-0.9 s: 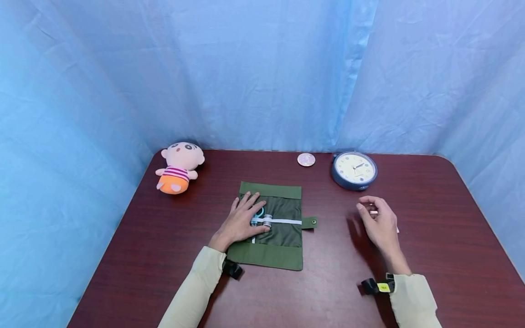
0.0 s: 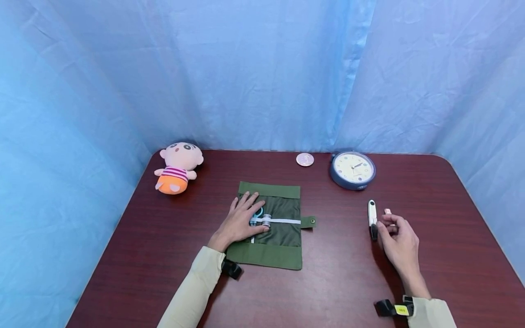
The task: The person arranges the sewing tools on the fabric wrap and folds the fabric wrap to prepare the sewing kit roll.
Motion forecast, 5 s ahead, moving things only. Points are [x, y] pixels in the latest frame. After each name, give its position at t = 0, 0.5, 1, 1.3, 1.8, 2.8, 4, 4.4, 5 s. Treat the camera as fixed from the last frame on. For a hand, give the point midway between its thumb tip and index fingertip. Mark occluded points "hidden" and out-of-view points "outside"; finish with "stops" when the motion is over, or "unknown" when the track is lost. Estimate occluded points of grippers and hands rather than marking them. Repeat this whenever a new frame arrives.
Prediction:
white and black thread snips: [372, 220] [372, 220] [372, 220] [372, 219] [367, 218] [370, 218] [377, 212] [378, 209] [378, 207]
right hand: [382, 218] [380, 225] [377, 232] [377, 235] [379, 234] [392, 227] [401, 213] [403, 208] [403, 204]

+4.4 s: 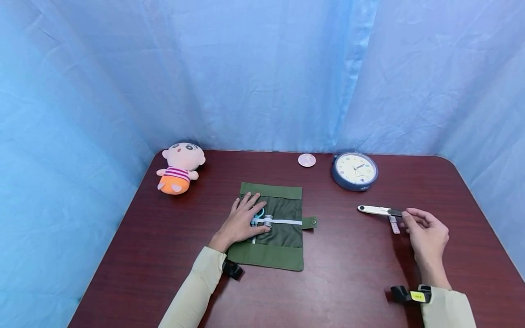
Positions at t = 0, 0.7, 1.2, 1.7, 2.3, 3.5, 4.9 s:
white and black thread snips: [380, 210] [380, 208] [378, 205] [366, 199] [345, 191] [316, 187] [299, 190]
right hand: [406, 209] [405, 206] [403, 202] [390, 196] [370, 187] [340, 181] [320, 178]

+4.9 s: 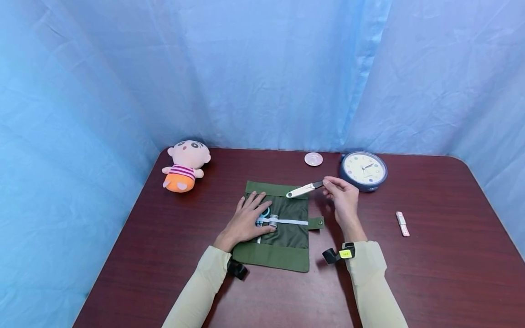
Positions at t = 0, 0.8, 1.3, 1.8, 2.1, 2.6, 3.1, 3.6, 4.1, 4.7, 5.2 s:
white and black thread snips: [305, 190] [299, 199] [296, 203] [296, 204] [295, 204] [298, 203] stops
right hand: [327, 178] [316, 183] [312, 185] [311, 185] [310, 186] [313, 184] stops

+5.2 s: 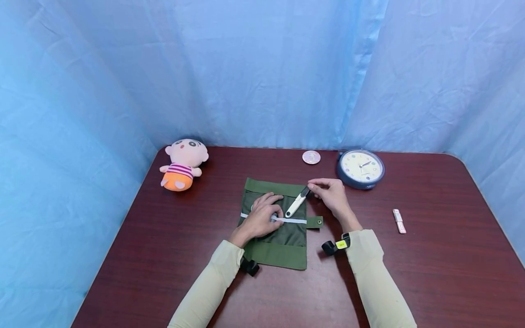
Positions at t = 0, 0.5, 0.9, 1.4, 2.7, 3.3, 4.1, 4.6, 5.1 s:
white and black thread snips: [298, 202] [295, 203] [294, 204] [291, 205] [287, 207] [285, 211] [283, 216] [282, 220] [281, 222]
right hand: [312, 183] [310, 186] [307, 185] [303, 186] [297, 186] [294, 190] [290, 193] [288, 196] [288, 199]

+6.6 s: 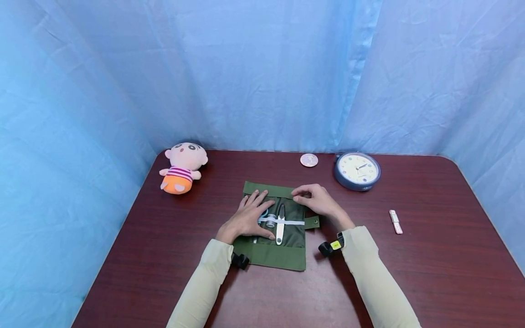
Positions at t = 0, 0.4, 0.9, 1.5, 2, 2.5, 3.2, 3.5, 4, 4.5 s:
right hand: [297, 196] [309, 196] [320, 199] [330, 203] [348, 204] [379, 200] [401, 206] [397, 210] [394, 211] [390, 211]

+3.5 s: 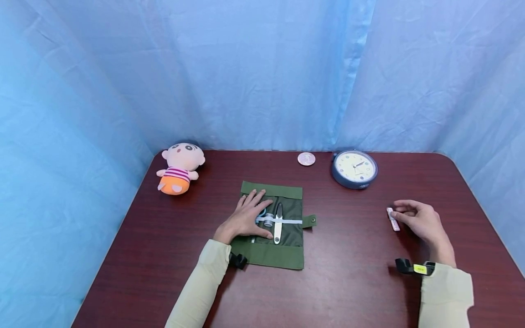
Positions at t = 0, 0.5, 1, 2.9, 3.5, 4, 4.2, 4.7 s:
folded pink measuring tape: [393, 219] [392, 219] [390, 219] [391, 205] [387, 201] [363, 192] [353, 190] [330, 190]
right hand: [394, 207] [391, 209] [387, 209] [394, 199] [388, 196] [363, 188] [353, 186] [332, 185]

